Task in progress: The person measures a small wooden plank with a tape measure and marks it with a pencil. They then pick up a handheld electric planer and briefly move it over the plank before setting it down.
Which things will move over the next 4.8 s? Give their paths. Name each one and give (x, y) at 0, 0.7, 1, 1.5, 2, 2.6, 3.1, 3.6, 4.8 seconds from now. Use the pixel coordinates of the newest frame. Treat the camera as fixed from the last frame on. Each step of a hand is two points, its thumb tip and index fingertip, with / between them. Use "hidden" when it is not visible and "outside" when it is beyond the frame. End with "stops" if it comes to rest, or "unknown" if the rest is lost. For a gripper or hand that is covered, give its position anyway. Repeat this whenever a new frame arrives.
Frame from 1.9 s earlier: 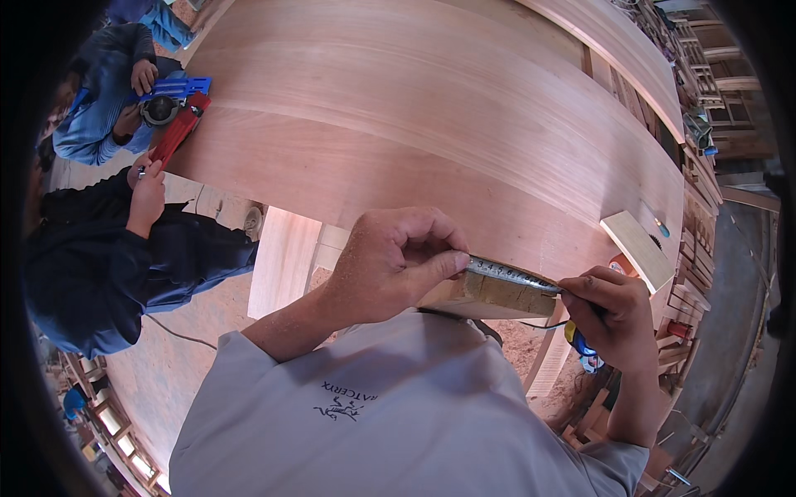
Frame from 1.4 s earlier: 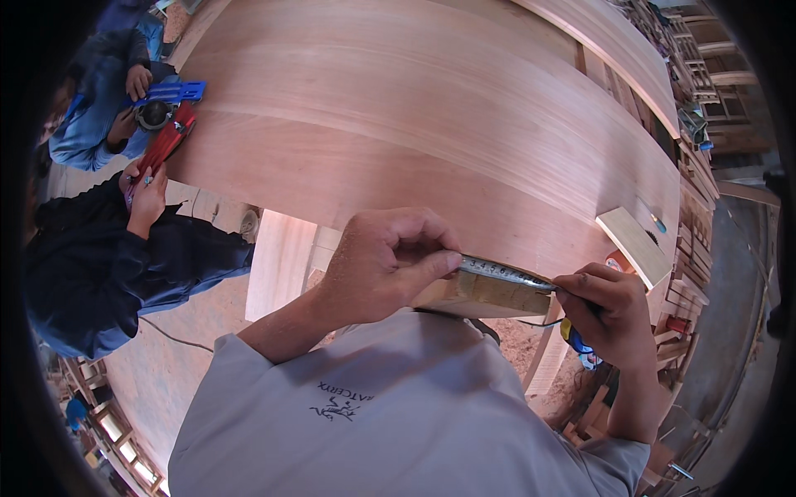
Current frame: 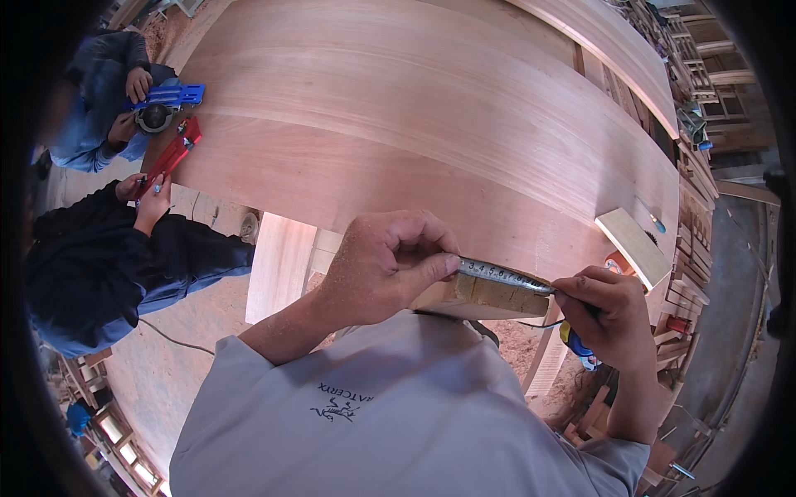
pale wooden plank: (483, 296) (483, 295) (483, 295) (483, 297) (461, 286) (436, 269) (483, 285) (476, 279) hidden
blue and yellow tape measure: (573, 338) (574, 338) (573, 338) (573, 340) (528, 330) (473, 359) hidden hidden hidden
left hand: (450, 260)/(449, 257) (450, 261)/(449, 258) (446, 261)/(447, 255) (444, 260)/(444, 241) (449, 325)/(454, 256) (439, 316)/(438, 283) (461, 319)/(461, 290) (449, 317)/(453, 290) (481, 231)/(480, 204)
right hand: (565, 299)/(560, 287) (565, 299)/(559, 286) (563, 297)/(559, 290) (565, 295)/(561, 289) (542, 297)/(522, 298) (466, 320)/(469, 314) (454, 326)/(469, 307) (452, 314)/(464, 303) (543, 220)/(534, 149)

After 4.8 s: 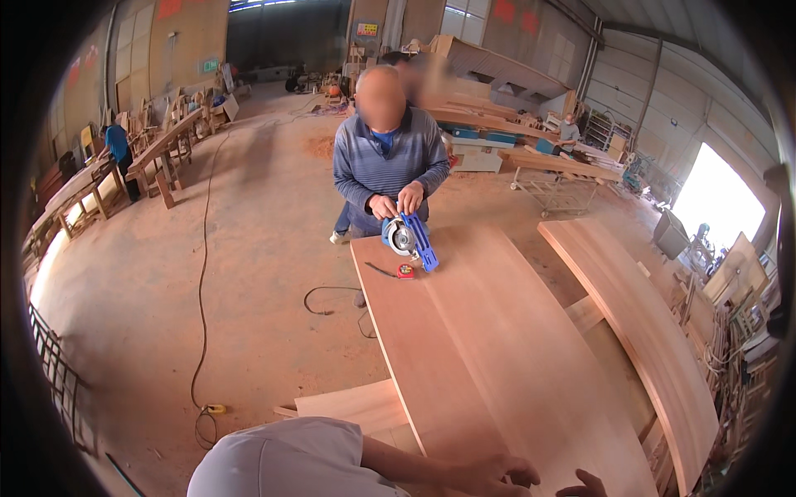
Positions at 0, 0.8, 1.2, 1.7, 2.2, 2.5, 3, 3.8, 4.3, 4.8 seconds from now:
left hand: (528, 494)/(534, 484) outside outside outside outside outside outside (514, 465)/(502, 468) (505, 476)/(497, 482) (502, 482)/(495, 483)
right hand: outside/(582, 472) outside/(564, 468) outside/(561, 471) outside/(559, 471) outside/(557, 471) outside/(557, 468) outside/(552, 478) outside outside outside

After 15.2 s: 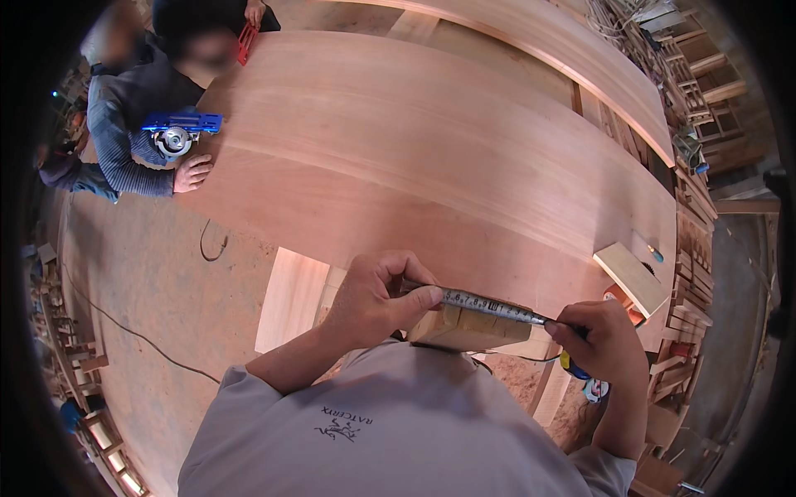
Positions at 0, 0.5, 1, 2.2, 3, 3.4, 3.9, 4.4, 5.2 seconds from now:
pale wooden plank: (470, 329) (470, 328) (470, 328) (472, 327) (476, 317) (435, 309) (445, 305) (491, 368) (579, 490)
blue and yellow tape measure: (573, 365) (574, 366) (573, 365) (573, 364) (565, 355) (498, 371) (468, 409) (457, 431) (471, 492)
left hand: (432, 295)/(428, 293) (433, 296)/(429, 294) (432, 296)/(427, 295) (435, 291)/(428, 294) (426, 328)/(414, 226) (430, 347)/(432, 311) (443, 338)/(435, 293) (459, 387)/(455, 330) outside/(561, 489)
right hand: (553, 329)/(567, 336) (552, 329)/(563, 333) (553, 329)/(563, 334) (554, 329)/(566, 336) (549, 313)/(551, 321) (515, 340)/(497, 343) (477, 384)/(472, 383) (461, 410)/(463, 408) (480, 478)/(492, 475)

